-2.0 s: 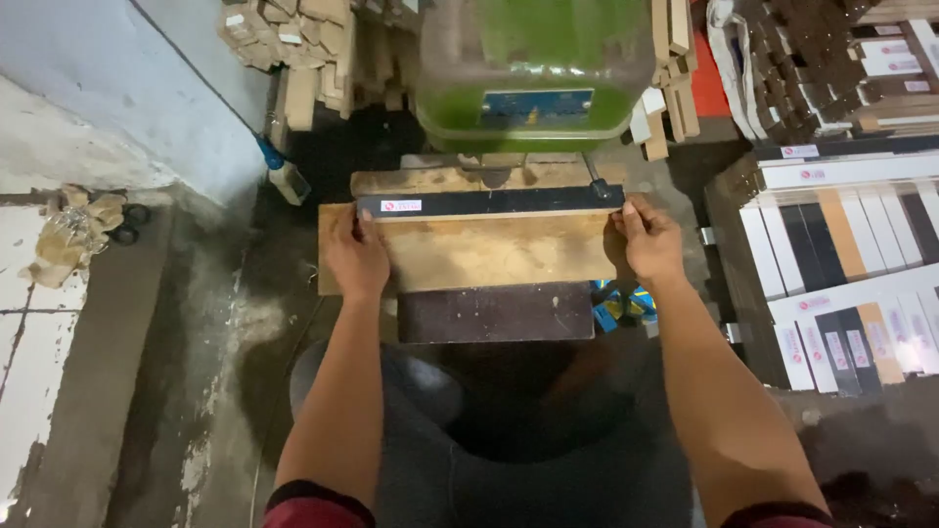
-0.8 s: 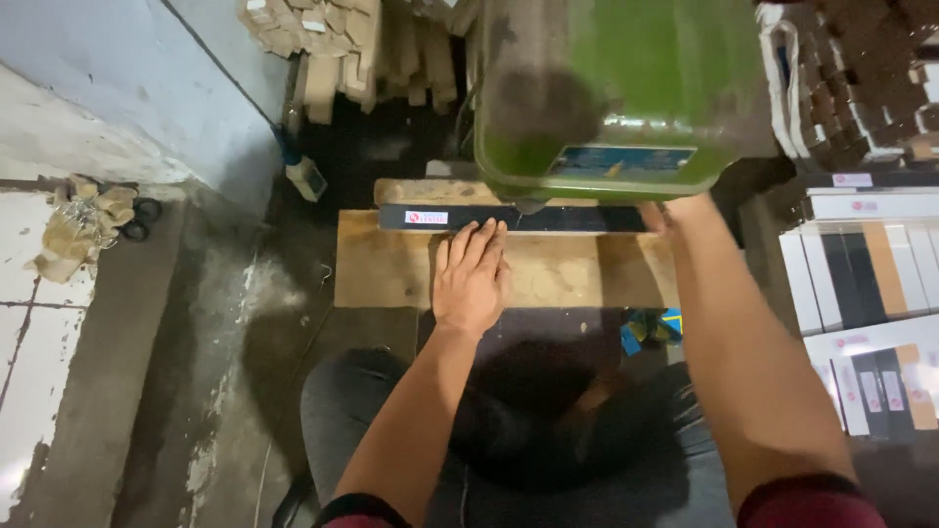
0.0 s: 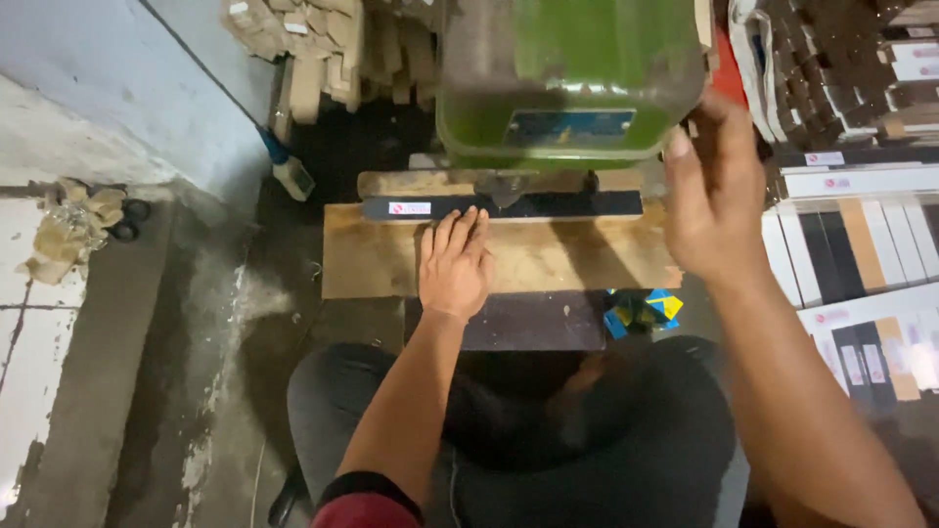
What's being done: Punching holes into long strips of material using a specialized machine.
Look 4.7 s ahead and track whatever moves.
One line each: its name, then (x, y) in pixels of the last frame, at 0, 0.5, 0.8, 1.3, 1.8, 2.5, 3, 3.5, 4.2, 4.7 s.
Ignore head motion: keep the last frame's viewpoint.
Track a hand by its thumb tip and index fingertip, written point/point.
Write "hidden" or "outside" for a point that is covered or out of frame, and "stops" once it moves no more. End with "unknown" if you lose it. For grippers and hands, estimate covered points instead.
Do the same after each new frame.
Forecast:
black laminated wood strips with label: (502, 207) (504, 206) (504, 205) (506, 205) (505, 205) (504, 205) (564, 209) (565, 206) stops
drill press feed handle with black knobs: (687, 125) (649, 170) (661, 157) (714, 69) (634, 176) (621, 192) (621, 192) (621, 192) (615, 195) hidden
left hand: (485, 250)/(484, 213) (485, 248)/(489, 210) (489, 251)/(490, 209) (491, 248)/(491, 210) (488, 248)/(493, 212) (366, 216)/(358, 216) (425, 221)/(425, 215) (430, 217)/(428, 211) (488, 239)/(479, 210) (485, 241)/(484, 215)
right hand: (677, 136)/(677, 93) (658, 204)/(653, 167) (663, 168)/(662, 153) (682, 51)/(687, 39) (620, 114)/(607, 101) (643, 210)/(639, 210) (706, 216)/(697, 218) (699, 214)/(696, 208) (618, 207)/(620, 233) (588, 124)/(570, 128)

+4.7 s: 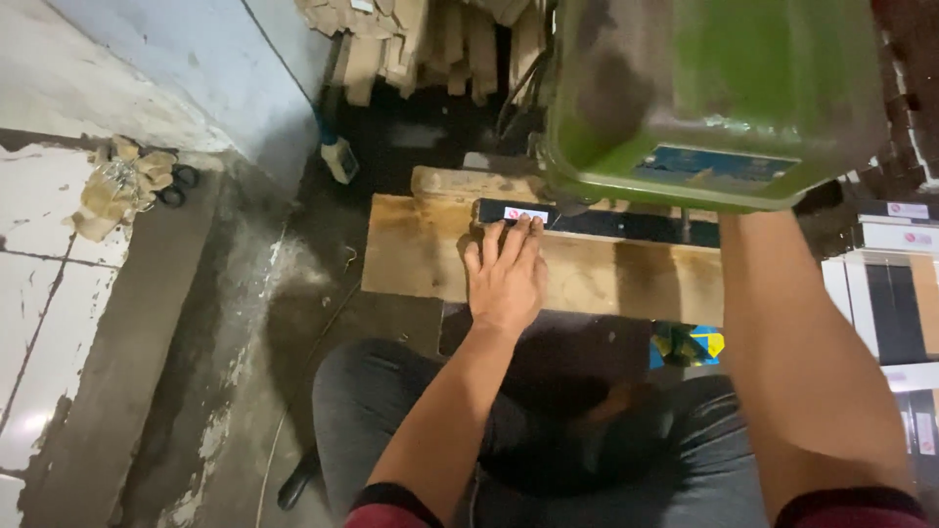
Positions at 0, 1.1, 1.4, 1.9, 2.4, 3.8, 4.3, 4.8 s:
black laminated wood strips with label: (622, 226) (630, 234) (627, 232) (628, 230) (622, 228) (656, 235) (681, 235) (687, 236)
drill press feed handle with black knobs: hidden (749, 219) (749, 217) (763, 206) (855, 119) (678, 224) stops
left hand: (535, 257)/(538, 229) (541, 264)/(550, 230) (542, 263)/(552, 229) (545, 263)/(548, 228) (545, 258)/(548, 229) (498, 227)/(509, 240) (531, 222)/(531, 220) (533, 226)/(535, 226)
right hand: (677, 152)/(653, 153) (768, 251)/(760, 220) (763, 248)/(757, 219) (780, 227)/(774, 203) (836, 108)/(831, 93) (812, 259)/(796, 261) (829, 263)/(825, 259) (833, 242)/(840, 229)

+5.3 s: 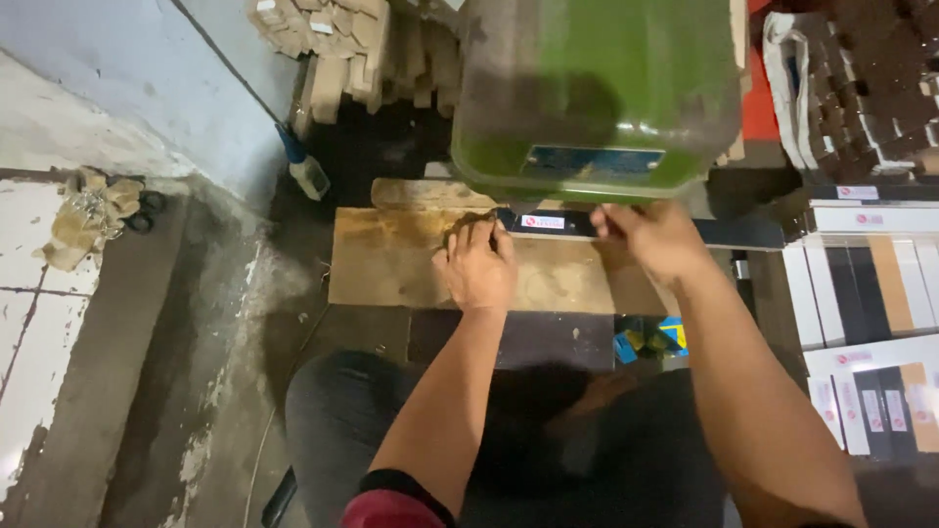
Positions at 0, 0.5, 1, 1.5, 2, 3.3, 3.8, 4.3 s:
black laminated wood strips with label: (634, 227) (634, 225) (637, 227) (636, 230) (634, 228) (635, 229) (636, 230) (483, 233)
drill press feed handle with black knobs: (610, 219) (645, 195) (699, 160) (667, 198) (668, 194) (627, 216) stops
left hand: (500, 226)/(495, 233) (496, 226)/(494, 230) (494, 228)/(496, 219) (497, 226)/(494, 220) (499, 219)/(495, 227) (499, 225)/(494, 229) (498, 220)/(494, 227) (336, 232)/(334, 231)
right hand: (611, 209)/(600, 223) (664, 87)/(649, 77) (697, 182)/(697, 143) (669, 235)/(667, 203) (671, 221)/(666, 197) (656, 208)/(632, 237) (783, 253)/(779, 253) (630, 248)/(628, 254)

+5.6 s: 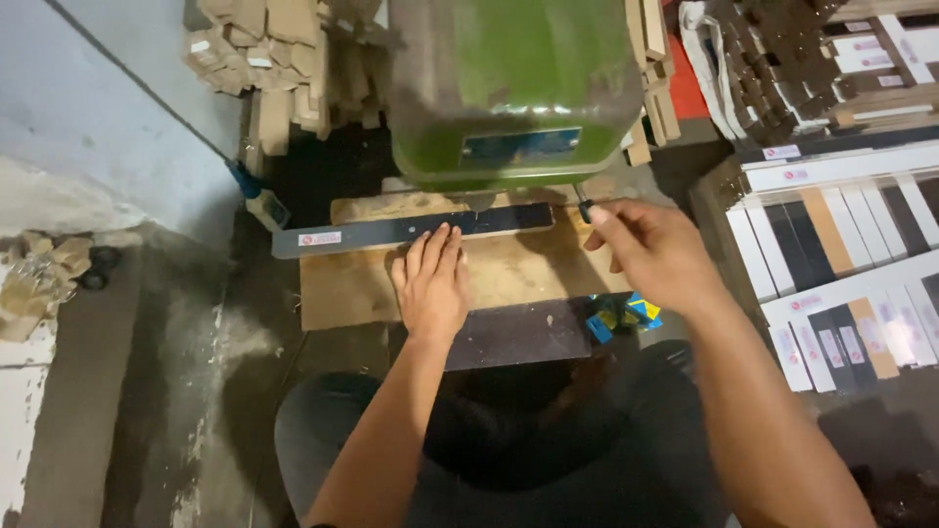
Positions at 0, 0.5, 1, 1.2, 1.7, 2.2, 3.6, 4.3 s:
black laminated wood strips with label: (415, 230) (416, 224) (417, 228) (415, 231) (415, 230) (418, 230) (421, 229) (367, 241)
drill press feed handle with black knobs: (585, 207) (579, 202) (643, 88) (625, 156) (612, 184) (636, 145) (588, 204) (589, 206)
left hand: (460, 259)/(457, 232) (458, 256)/(458, 227) (460, 263)/(457, 230) (458, 265)/(457, 231) (464, 265)/(466, 227) (465, 267)/(463, 226) (439, 258)/(434, 220) (234, 268)/(217, 268)
right hand: (601, 215)/(594, 234) (563, 110)/(554, 127) (645, 67)/(623, 46) (638, 167)/(629, 135) (621, 210)/(614, 178) (630, 151)/(646, 120) (618, 215)/(603, 212) (507, 233)/(506, 230)

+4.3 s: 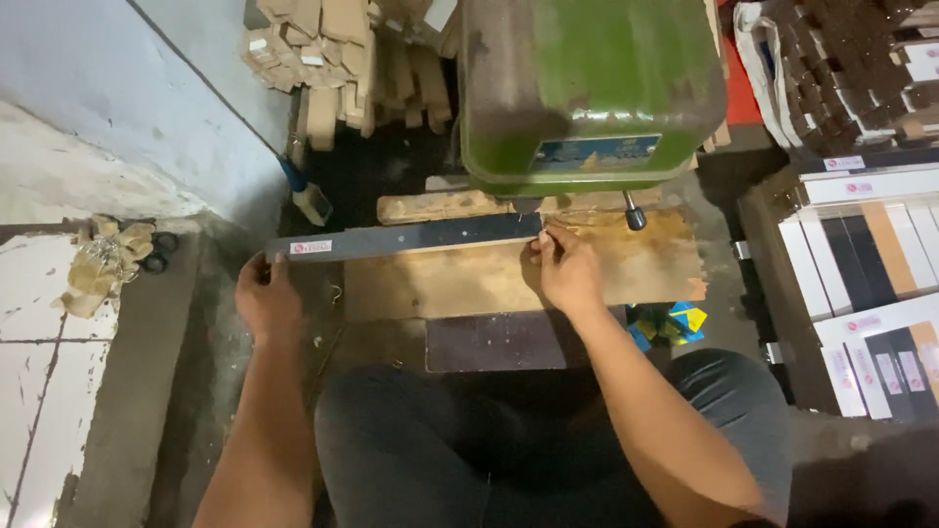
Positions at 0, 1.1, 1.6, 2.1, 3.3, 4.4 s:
drill press feed handle with black knobs: (634, 213) (634, 213) (633, 214) (633, 216) (674, 180) (640, 188)
left hand: (279, 258)/(263, 258) (507, 263)/(502, 229) (505, 264)/(503, 227) (510, 270)/(502, 228) (509, 266)/(508, 228) (507, 264)/(509, 229)
right hand: (546, 236)/(544, 232) (665, 213)/(640, 239) (602, 167)/(597, 169) (651, 75)/(662, 23) (676, 194)/(672, 175) (627, 184)/(630, 165)

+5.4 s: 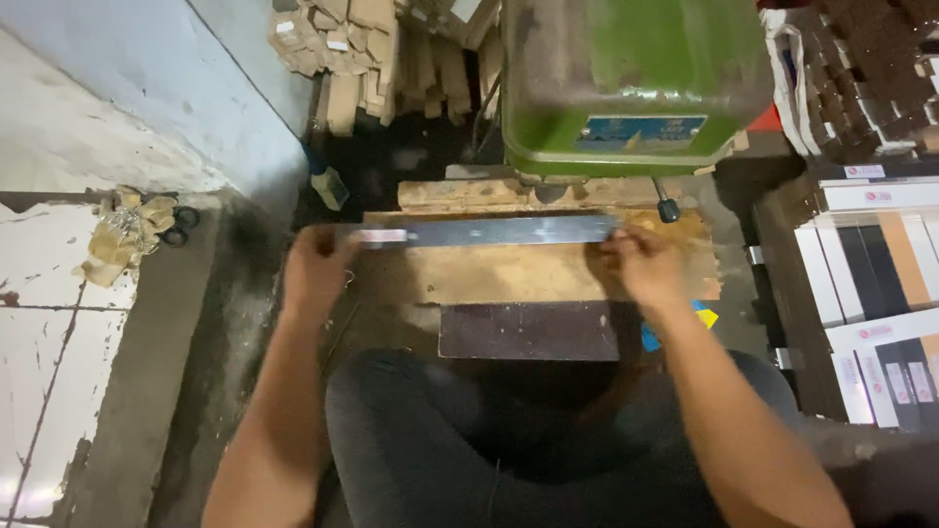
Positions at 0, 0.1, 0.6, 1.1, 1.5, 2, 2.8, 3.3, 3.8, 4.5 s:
black laminated wood strips with label: (475, 232) (516, 235) (625, 222) stops
drill press feed handle with black knobs: (666, 205) (666, 205) (666, 205) (666, 205) (646, 205) (686, 196) (667, 209) (657, 211) (679, 201) (664, 210)
left hand: (361, 242)/(334, 235) (413, 255)/(388, 226) (511, 228)/(508, 204) stops
right hand: (603, 233)/(608, 231) (660, 227)/(668, 229) (767, 219)/(763, 222) (737, 205)/(736, 197) (645, 214)/(647, 204) (648, 189)/(645, 184) (682, 191)/(647, 211) (660, 205)/(649, 232) (628, 192)/(632, 188) (636, 242)/(637, 239)

